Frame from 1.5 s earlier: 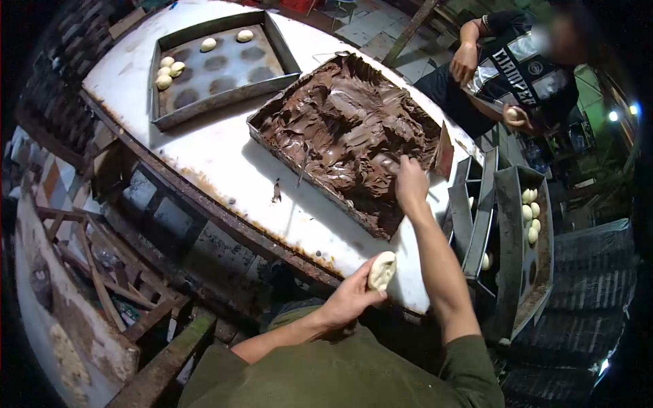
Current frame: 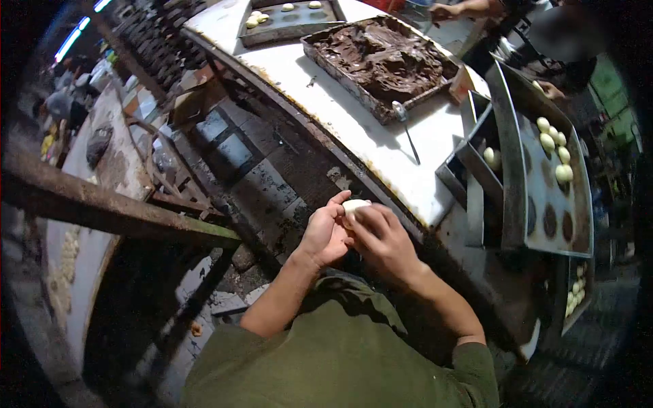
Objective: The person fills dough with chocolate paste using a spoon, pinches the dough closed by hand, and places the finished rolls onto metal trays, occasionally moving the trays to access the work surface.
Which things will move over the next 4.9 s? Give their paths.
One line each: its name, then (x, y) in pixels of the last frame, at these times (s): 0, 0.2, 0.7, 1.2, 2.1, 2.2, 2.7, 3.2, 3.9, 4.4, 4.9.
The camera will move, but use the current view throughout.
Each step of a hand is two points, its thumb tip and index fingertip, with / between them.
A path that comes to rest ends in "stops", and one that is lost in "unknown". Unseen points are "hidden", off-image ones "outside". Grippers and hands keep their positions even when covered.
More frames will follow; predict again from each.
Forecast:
metal spoon: (406, 129) (406, 129) (406, 129) (406, 129) (406, 129) (406, 129) (406, 129) (406, 129) (392, 95) (402, 75) (382, 104)
pale dough ball: (356, 209) (384, 246) (492, 300) (497, 292) (543, 295) (568, 235) (529, 208) stops
pale dough ball: (562, 173) (562, 173) (562, 173) (562, 173) (562, 173) (562, 173) (559, 173) (462, 272) (378, 141) (338, 75) (347, 82)
left hand: (343, 205)/(356, 191) (381, 246)/(394, 232) (500, 300)/(501, 296) (505, 311)/(515, 298) (496, 290)/(514, 286) (525, 281)/(558, 265) (542, 388)/(581, 381) (453, 274)/(466, 268) (376, 139)/(386, 125) (331, 65)/(343, 67) (325, 75)/(348, 70)
right hand: (364, 233)/(357, 212) (392, 262)/(391, 249) (485, 324)/(493, 318) (499, 296)/(502, 290) (548, 291)/(551, 274) (567, 238)/(571, 222) (563, 164)/(561, 156) (472, 294)/(476, 285) (393, 86)/(394, 75) (403, 71)/(401, 69) (394, 107)/(386, 91)

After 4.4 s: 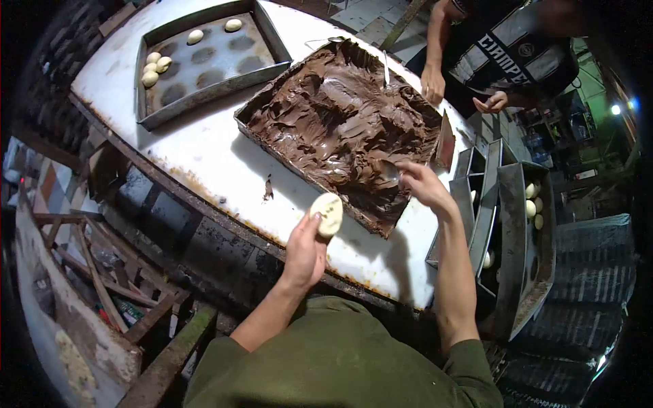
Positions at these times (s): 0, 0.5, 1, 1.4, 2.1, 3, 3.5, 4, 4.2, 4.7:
metal spoon: (394, 169) (389, 247) (402, 236) stops
pale dough ball: (326, 214) (363, 267) (390, 339) (416, 361) (487, 308) (512, 293) (530, 281) stops
pale dough ball: (539, 221) (539, 221) (539, 221) (539, 221) (539, 221) (539, 221) (539, 221) (548, 238) (536, 324) (400, 319)
left hand: (319, 212)/(332, 201) (339, 278)/(366, 256) (395, 346)/(389, 323) (422, 368)/(426, 354) (486, 319)/(492, 306) (467, 343)/(465, 327) (464, 343)/(464, 328) (470, 369)/(470, 356) (487, 381)/(489, 362) (401, 331)/(401, 310)
right hand: (402, 177)/(395, 163) (404, 250)/(402, 247) (396, 331)/(384, 329) (426, 371)/(429, 365) (489, 324)/(495, 320) (482, 324)/(486, 317) (538, 283)/(541, 275) (550, 235)/(551, 229) (530, 330)/(537, 326) (414, 259)/(424, 247)

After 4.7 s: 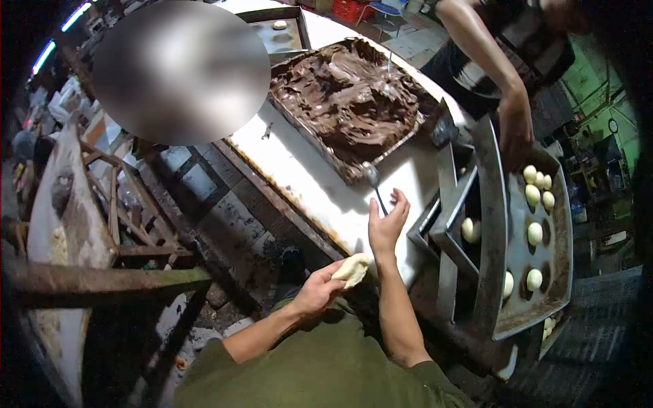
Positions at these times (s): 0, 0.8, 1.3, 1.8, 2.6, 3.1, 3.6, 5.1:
metal spoon: (377, 190) (377, 125) (371, 173) (379, 190) stops
pale dough ball: (352, 269) (306, 150) (305, 157) (334, 289) (475, 352) (481, 349) (480, 350) (548, 276)
pale dough ball: (547, 182) (547, 182) (547, 182) (547, 182) (547, 182) (547, 182) (547, 182) (587, 319)
left hand: (348, 279)/(355, 257) (294, 144)/(311, 145) (288, 165)/(306, 145) (331, 280)/(329, 262) (476, 361)/(483, 350) (465, 357)/(472, 342) (467, 363)/(474, 352) (442, 363)/(443, 348)
right hand: (377, 202)/(391, 194) (376, 120)/(375, 122) (375, 195)/(370, 169) (350, 303)/(350, 292) (468, 374)/(477, 366) (484, 345)/(483, 339) (479, 351)/(481, 344) (580, 318)/(589, 311)

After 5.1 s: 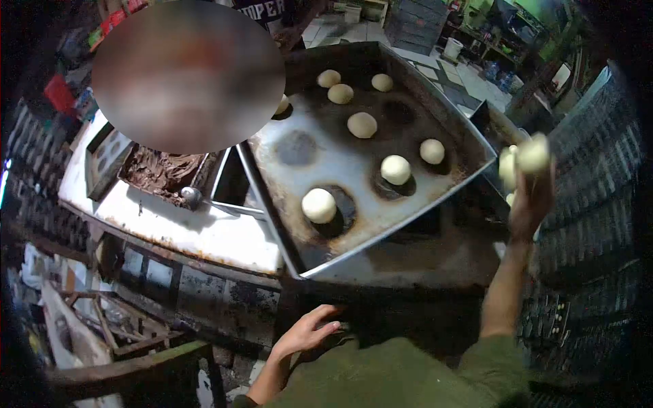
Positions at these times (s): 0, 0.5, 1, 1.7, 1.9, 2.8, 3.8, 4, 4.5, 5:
metal spoon: (204, 202) (204, 202) (204, 202) (187, 148) (188, 153) (203, 205) stops
pale dough ball: (532, 155) (355, 316) (204, 308) (146, 213) (144, 212) (187, 298) (361, 309) (430, 269) (418, 266) (407, 263)
left hand: (338, 323)/(340, 306) (357, 324)/(365, 325) (192, 314)/(199, 289) (136, 219)/(146, 205) (135, 213)/(144, 205) (178, 294)/(179, 271) (365, 318)/(372, 300) (397, 273)/(404, 262) (361, 312)/(357, 297) (369, 183)/(380, 158)
right hand: (512, 162)/(523, 144) (361, 338)/(365, 328) (191, 239)/(194, 231) (182, 147)/(184, 144) (184, 152)/(187, 152) (170, 279)/(170, 283) (381, 316)/(378, 307) (420, 267)/(417, 255) (396, 267)/(396, 261) (401, 271)/(402, 261)

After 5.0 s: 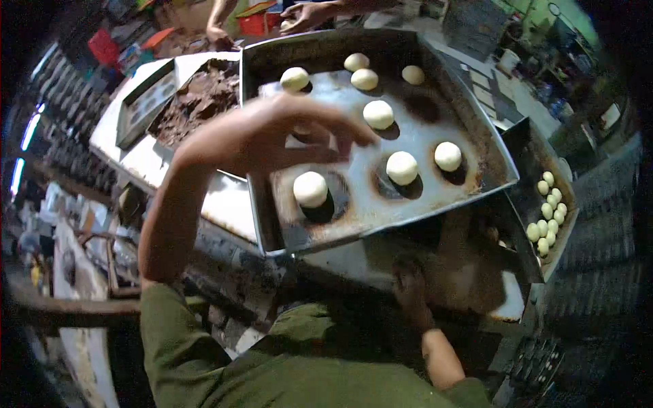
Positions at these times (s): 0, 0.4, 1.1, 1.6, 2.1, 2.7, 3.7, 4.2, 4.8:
metal spoon: (217, 169) (217, 169) (217, 169) (217, 169) (217, 169) (193, 176) (173, 160) (222, 170) (222, 170)
pale dough ball: (407, 268) (430, 319) (426, 106) stops
pale dough ball: (413, 74) (413, 74) (413, 74) (372, 107) (269, 311) (173, 201) (142, 160) (209, 252) (316, 322)
left hand: (337, 171)/(361, 146) (290, 127)/(318, 113) (155, 151)/(167, 115) (235, 335)/(270, 314) (271, 317)/(282, 302) (166, 202)/(172, 190) (130, 162)/(138, 151) (201, 255)/(210, 230) (323, 316)/(328, 318)
right hand: (398, 275)/(402, 265) (432, 313)/(434, 303) (411, 61)/(426, 75) (361, 146)/(367, 116) (245, 313)/(244, 300) (184, 171)/(185, 161) (174, 160)/(160, 152) (200, 237)/(204, 235) (327, 331)/(327, 320)

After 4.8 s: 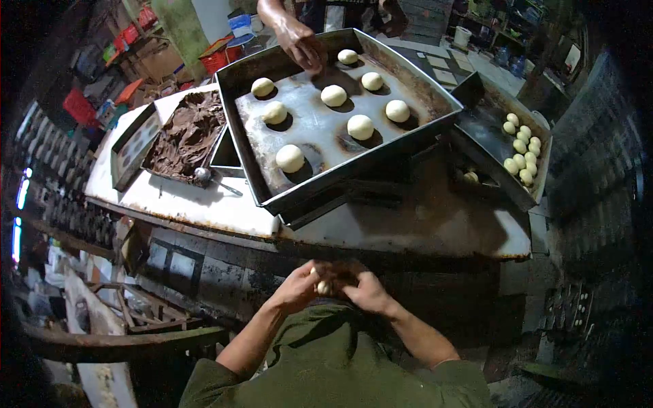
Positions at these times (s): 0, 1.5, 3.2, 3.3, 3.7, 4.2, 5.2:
pale dough ball: (322, 284) (478, 238) (435, 66) outside (305, 72) (297, 73) (297, 73)
pale dough ball: (314, 74) (314, 74) (246, 292) (244, 288) (203, 281) (212, 233) (181, 229)
left hand: (327, 272)/(332, 275) (359, 88)/(362, 82) (233, 283)/(238, 277) (231, 279)/(236, 272) (197, 272)/(200, 266) (205, 232)/(209, 217) (173, 225)/(179, 219)
right hand: (332, 284)/(331, 274) (466, 244)/(465, 231) (446, 72)/(435, 57) outside (289, 52)/(315, 57) (165, 226)/(168, 195) (204, 187)/(209, 172)

